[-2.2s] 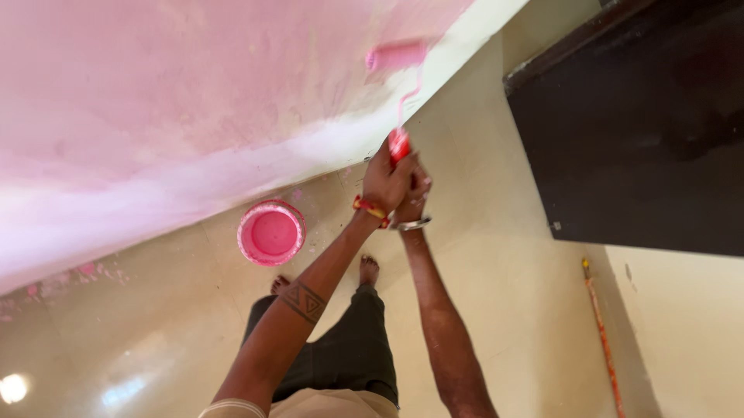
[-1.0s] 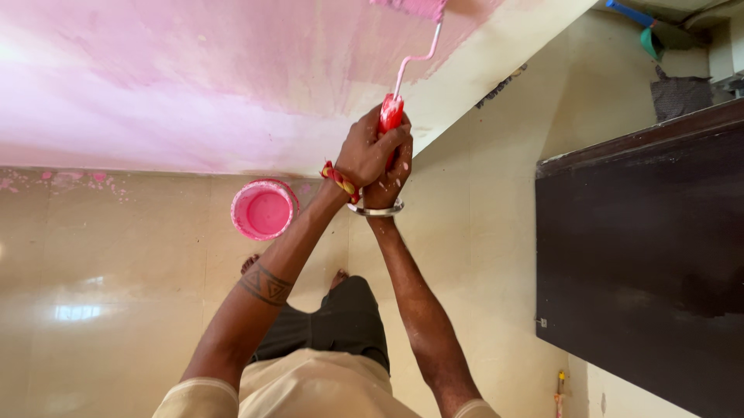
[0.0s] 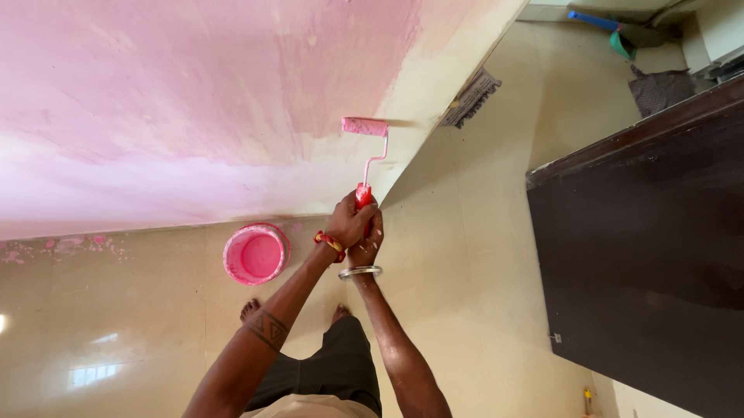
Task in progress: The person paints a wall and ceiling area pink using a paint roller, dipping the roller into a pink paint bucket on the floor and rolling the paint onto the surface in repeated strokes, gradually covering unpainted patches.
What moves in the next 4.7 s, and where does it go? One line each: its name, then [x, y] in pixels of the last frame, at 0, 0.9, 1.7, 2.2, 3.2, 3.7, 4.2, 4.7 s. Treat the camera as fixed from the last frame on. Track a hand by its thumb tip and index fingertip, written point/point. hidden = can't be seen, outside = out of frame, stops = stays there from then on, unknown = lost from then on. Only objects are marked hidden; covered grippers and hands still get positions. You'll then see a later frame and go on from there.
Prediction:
small pink paint roller with red handle: [370, 160] [441, 51] outside outside [364, 19] outside outside [357, 36]
left hand: [387, 186]/[381, 181] [427, 134]/[423, 115] [448, 93]/[442, 79] [453, 76]/[445, 63] [372, 99]/[369, 96] [378, 61]/[375, 58] [373, 65]/[371, 65] [360, 95]/[359, 82]
right hand: [369, 203]/[371, 189] [437, 167]/[417, 135] [437, 130]/[423, 105] [456, 115]/[429, 83] [359, 125]/[360, 104] [359, 103]/[363, 73] [352, 101]/[361, 74] [343, 111]/[353, 91]

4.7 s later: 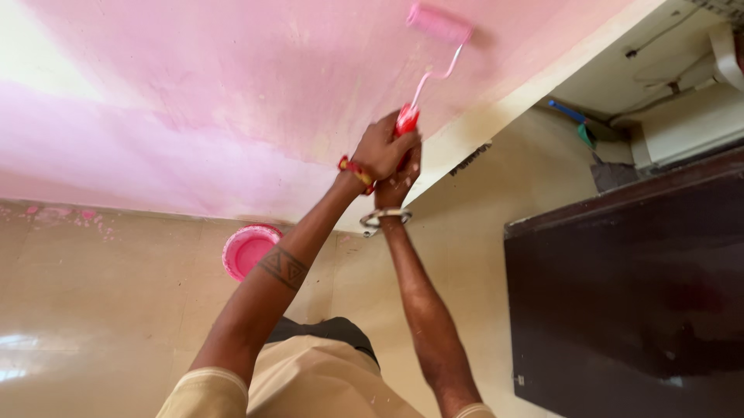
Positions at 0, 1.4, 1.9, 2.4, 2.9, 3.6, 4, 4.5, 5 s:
small pink paint roller with red handle: [428, 75] [426, 45] [382, 76] [394, 21] [371, 3] outside [293, 56] [273, 53] outside
left hand: [425, 118]/[420, 109] [402, 110]/[401, 92] [380, 113]/[381, 96] [365, 95]/[370, 71] [350, 69]/[351, 56] [314, 63]/[316, 45] [284, 97]/[285, 77] [270, 89]/[273, 69] [248, 57]/[260, 46]
right hand: [399, 129]/[409, 117] [407, 142]/[395, 113] [376, 139]/[382, 118] [363, 129]/[365, 108] [336, 112]/[347, 89] [287, 100]/[304, 76] [266, 120]/[281, 102] [249, 119]/[267, 98] [225, 102]/[243, 83]

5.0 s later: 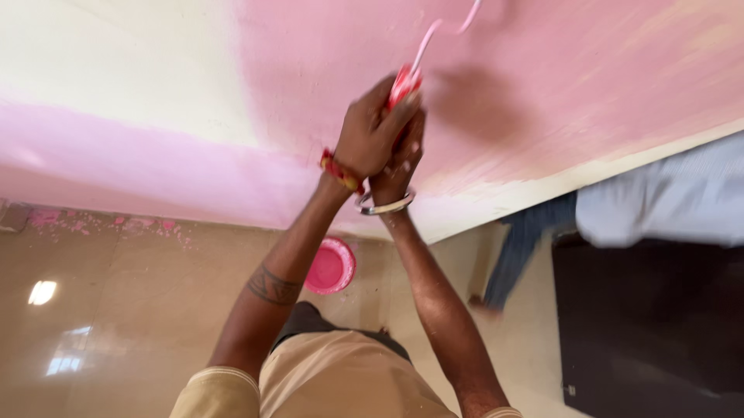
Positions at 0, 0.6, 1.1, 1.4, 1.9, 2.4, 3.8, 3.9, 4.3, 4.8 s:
small pink paint roller with red handle: [437, 23] [412, 53] [386, 43] [353, 126] [381, 86] [405, 72] [346, 145] [338, 165] [396, 92] [384, 135]
left hand: [404, 115]/[406, 101] [385, 131]/[387, 119] [369, 134]/[373, 134] [355, 147]/[360, 154] [367, 138]/[366, 122] [364, 151]/[368, 138] [348, 172]/[354, 171] [350, 172]/[351, 174] [367, 165]/[370, 155] [371, 178]/[373, 166]
right hand: [365, 149]/[382, 131] [362, 155]/[367, 146] [351, 162]/[353, 147] [336, 175]/[344, 155] [353, 156]/[357, 142] [358, 179]/[360, 159] [332, 191]/[337, 176] [335, 195]/[335, 181] [350, 184]/[355, 174] [361, 200]/[367, 180]

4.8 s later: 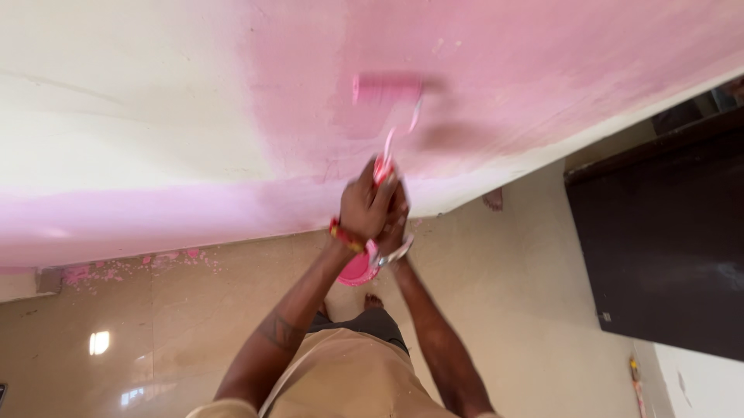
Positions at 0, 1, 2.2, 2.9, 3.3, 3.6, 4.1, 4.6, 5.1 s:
small pink paint roller with red handle: [392, 131] [384, 162] [384, 72] [338, 88] [328, 118] [325, 108] [319, 121] [309, 193] [310, 195]
left hand: [390, 180]/[388, 166] [391, 189]/[389, 178] [371, 163]/[373, 151] [339, 166]/[347, 162] [329, 176]/[337, 171] [327, 174]/[334, 170] [323, 190]/[329, 193] [315, 209]/[320, 209] [317, 211]/[325, 212]
right hand: [383, 200]/[383, 177] [377, 205]/[377, 188] [352, 189]/[358, 168] [323, 193]/[330, 168] [338, 202]/[320, 174] [311, 199]/[318, 174] [306, 214]/[317, 191] [312, 225]/[319, 202] [311, 230]/[321, 205]

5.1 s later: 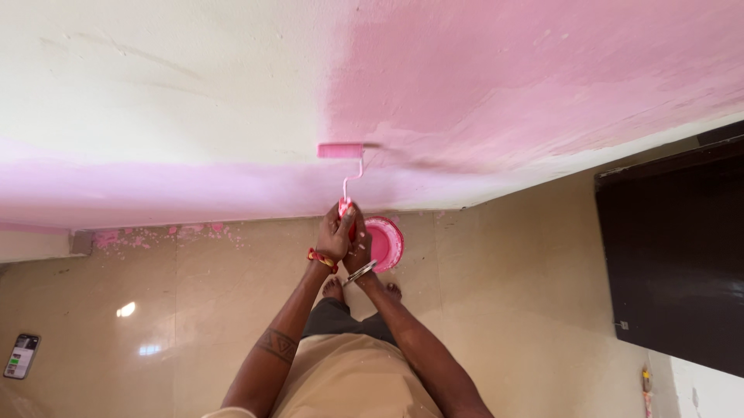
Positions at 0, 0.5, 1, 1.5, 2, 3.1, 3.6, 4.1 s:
small pink paint roller with red handle: [346, 180] [356, 122] [343, 173] [341, 193] [339, 144] [364, 179] [378, 161] [400, 128]
left hand: [354, 197]/[360, 198] [358, 193]/[362, 190] [348, 200]/[355, 199] [350, 208]/[357, 213] [358, 206]/[368, 203] [375, 190]/[379, 196] [385, 190]/[389, 197] [394, 189]/[394, 193]
right hand: [344, 215]/[355, 191] [345, 208]/[352, 182] [366, 216]/[357, 188] [347, 223]/[357, 199] [349, 220]/[354, 201] [370, 210]/[373, 189] [363, 216]/[377, 190] [375, 201]/[381, 183]

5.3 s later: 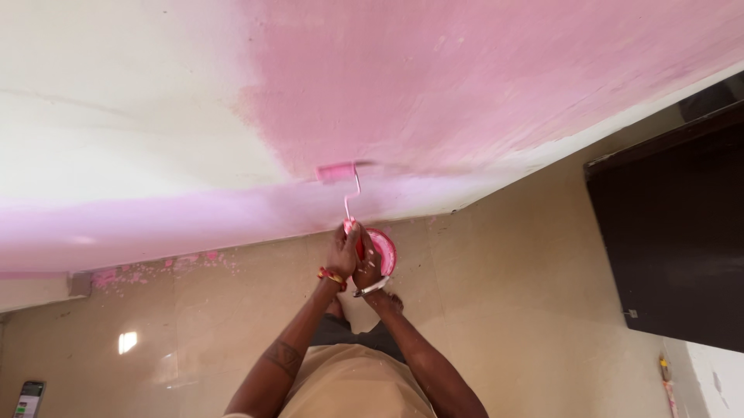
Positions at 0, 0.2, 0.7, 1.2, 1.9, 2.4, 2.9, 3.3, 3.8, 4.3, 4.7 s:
small pink paint roller with red handle: [346, 199] [339, 168] [334, 203] [332, 205] [324, 187] [325, 164] [322, 198] [360, 140] [375, 129] [364, 182] [359, 204]
left hand: [352, 216]/[359, 218] [351, 218]/[356, 219] [342, 219]/[347, 222] [341, 220]/[348, 227] [333, 216]/[341, 219] [331, 220]/[334, 223] [334, 210]/[335, 214] [357, 199]/[358, 200] [373, 176]/[375, 173] [372, 199]/[376, 206] [369, 227]/[371, 241]
right hand: [346, 238]/[354, 214] [341, 238]/[346, 215] [335, 239]/[340, 214] [335, 238]/[344, 214] [342, 231]/[329, 204] [320, 236]/[326, 211] [329, 234]/[331, 216] [364, 222]/[347, 201] [361, 214]/[366, 187] [376, 228]/[371, 202] [363, 242]/[366, 231]

